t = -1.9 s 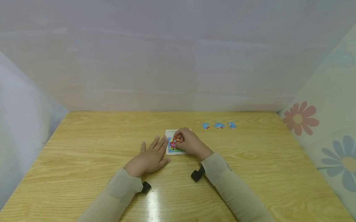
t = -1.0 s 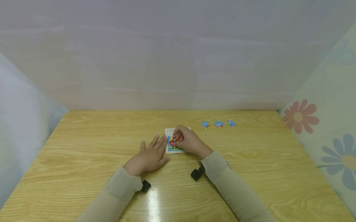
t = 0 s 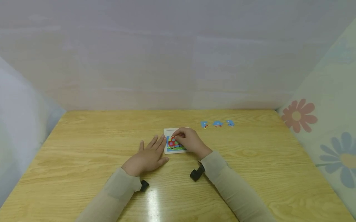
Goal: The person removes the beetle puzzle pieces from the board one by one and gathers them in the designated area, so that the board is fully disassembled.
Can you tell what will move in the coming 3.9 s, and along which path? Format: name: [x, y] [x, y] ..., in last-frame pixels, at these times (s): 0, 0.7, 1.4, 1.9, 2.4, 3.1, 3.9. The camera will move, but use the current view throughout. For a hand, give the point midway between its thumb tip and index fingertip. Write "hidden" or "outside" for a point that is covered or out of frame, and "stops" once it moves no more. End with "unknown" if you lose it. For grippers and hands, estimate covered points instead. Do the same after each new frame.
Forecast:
red and yellow puzzle piece with blue edge: [171, 139] [171, 140] [172, 138] [173, 136] [180, 134] [197, 131] [207, 130]
left hand: [163, 148] [166, 158] stops
right hand: [169, 137] [168, 137] [170, 135] [170, 134] [178, 131] [196, 129] [205, 129]

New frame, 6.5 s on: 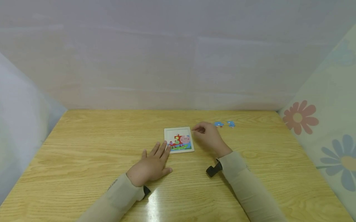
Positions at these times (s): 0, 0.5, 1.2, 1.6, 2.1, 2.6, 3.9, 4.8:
red and yellow four-tab puzzle piece: [178, 139] [178, 139] [178, 139] [178, 138] [179, 138] [179, 137] [187, 132] [205, 122]
right hand: [188, 132] [177, 139] [175, 140] [175, 140] [175, 140] [177, 136] [186, 130] [202, 120]

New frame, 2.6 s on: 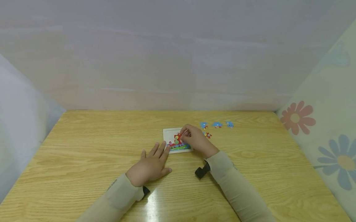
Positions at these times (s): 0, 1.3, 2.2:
red and yellow four-tab puzzle piece: [178, 138] [186, 132] [204, 123]
right hand: [176, 136] [185, 131] [201, 120]

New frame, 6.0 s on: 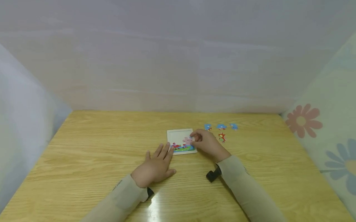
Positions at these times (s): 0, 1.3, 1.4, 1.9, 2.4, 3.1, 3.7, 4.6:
pink puzzle piece: [188, 140] [188, 139] [188, 139] [188, 140] [188, 139] [189, 139] [191, 136] [216, 132]
right hand: [186, 140] [186, 140] [186, 140] [186, 139] [188, 138] [189, 137] [191, 134] [216, 129]

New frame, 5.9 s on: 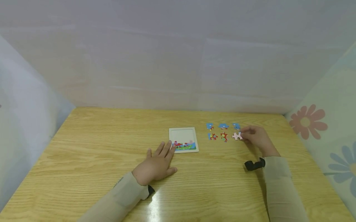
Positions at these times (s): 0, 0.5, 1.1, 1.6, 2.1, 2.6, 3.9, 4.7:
right hand: [236, 133] [235, 134] [233, 132] [220, 131] [201, 133] [185, 134] [172, 145] [172, 145]

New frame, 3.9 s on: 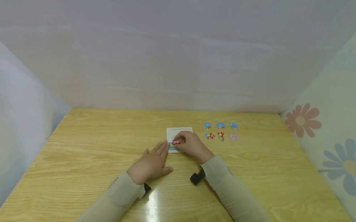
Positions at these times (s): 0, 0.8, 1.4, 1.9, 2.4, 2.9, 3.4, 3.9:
green, blue and magenta corner puzzle piece: [173, 146] [173, 145] [173, 146] [174, 144] [178, 142] [185, 143] [201, 146] [211, 145]
right hand: [170, 144] [169, 145] [169, 145] [171, 140] [174, 138] [182, 139] [197, 141] [207, 141]

